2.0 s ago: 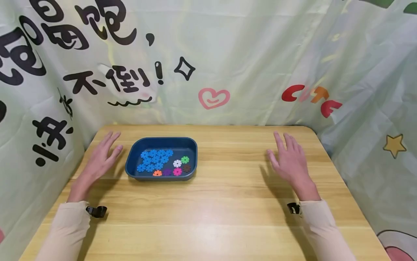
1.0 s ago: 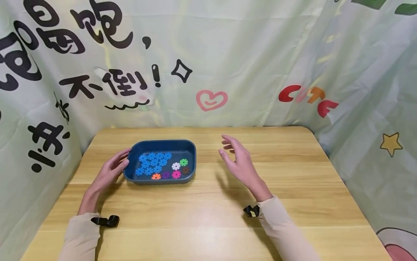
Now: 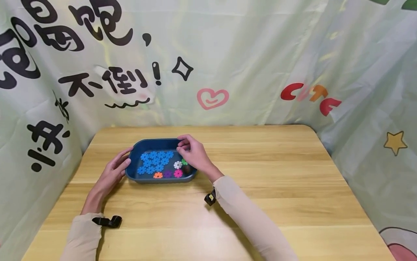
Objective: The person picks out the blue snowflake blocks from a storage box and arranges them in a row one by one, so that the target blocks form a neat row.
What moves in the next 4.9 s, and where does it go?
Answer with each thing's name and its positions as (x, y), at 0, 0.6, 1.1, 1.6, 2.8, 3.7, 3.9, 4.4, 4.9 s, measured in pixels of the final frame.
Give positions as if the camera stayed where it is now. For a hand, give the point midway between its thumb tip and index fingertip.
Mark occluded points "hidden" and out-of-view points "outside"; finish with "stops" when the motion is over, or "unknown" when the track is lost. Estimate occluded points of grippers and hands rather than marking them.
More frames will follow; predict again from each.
blue snowflake block: (169, 154) (169, 154) (169, 154) (170, 156) (184, 143) (206, 143) (209, 146) (209, 150) (208, 154)
right hand: (179, 144) (172, 152) (171, 155) (172, 156) (187, 143) (208, 144) (211, 146) (212, 151) (210, 154)

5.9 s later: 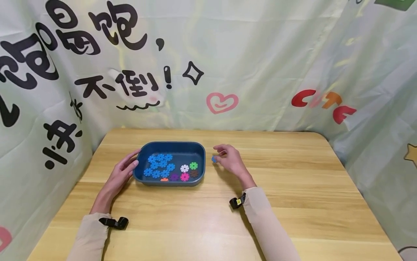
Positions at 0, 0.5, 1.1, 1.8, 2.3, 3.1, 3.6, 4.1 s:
blue snowflake block: (171, 167) (171, 167) (171, 167) (171, 167) (170, 167) (171, 160) (174, 155) (181, 153)
right hand: (217, 153) (211, 148) (185, 152) (175, 159) (172, 165) (175, 158) (178, 153) (182, 153)

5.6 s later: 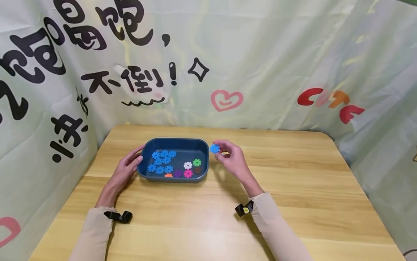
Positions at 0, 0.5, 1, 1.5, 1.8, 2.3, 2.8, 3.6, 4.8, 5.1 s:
blue snowflake block: (214, 149) (225, 148) (230, 150) (228, 156) (228, 156) (228, 157) (228, 157) hidden (228, 157) (228, 157)
right hand: (218, 149) (229, 149) (233, 152) (232, 156) (231, 158) (231, 158) (231, 158) (224, 148) (183, 154) (177, 157)

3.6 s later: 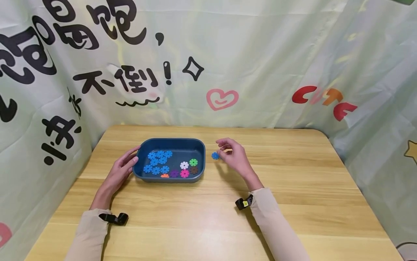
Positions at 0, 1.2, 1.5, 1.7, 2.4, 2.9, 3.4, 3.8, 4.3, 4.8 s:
blue snowflake block: (165, 170) (165, 170) (165, 170) (165, 170) (165, 169) (165, 167) (165, 160) (171, 155) (181, 150) (193, 147)
right hand: (220, 147) (179, 154) (173, 157) (171, 160) (165, 168) (168, 167) (169, 159) (173, 154) (183, 151) (195, 149)

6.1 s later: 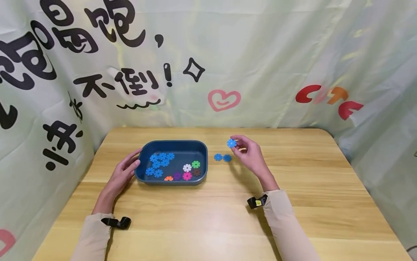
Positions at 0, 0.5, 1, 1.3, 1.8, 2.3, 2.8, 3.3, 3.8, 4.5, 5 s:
blue snowflake block: (232, 143) (237, 148) (237, 156) stops
right hand: (235, 144) (240, 149) (240, 157) (240, 160) (239, 159) (238, 155) (232, 146) (220, 148) (202, 152) (178, 150) (174, 154)

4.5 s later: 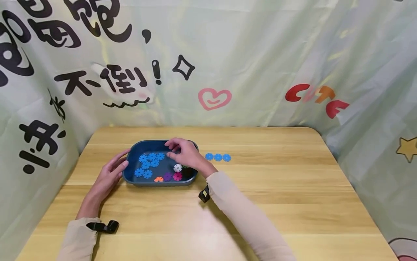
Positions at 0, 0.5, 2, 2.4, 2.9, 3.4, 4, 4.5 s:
blue snowflake block: (160, 156) (160, 156) (164, 159) (164, 155) (167, 154) (177, 153) (190, 151) (201, 150)
right hand: (169, 150) (164, 154) (167, 158) (166, 154) (171, 152) (180, 152) (193, 149) (205, 151)

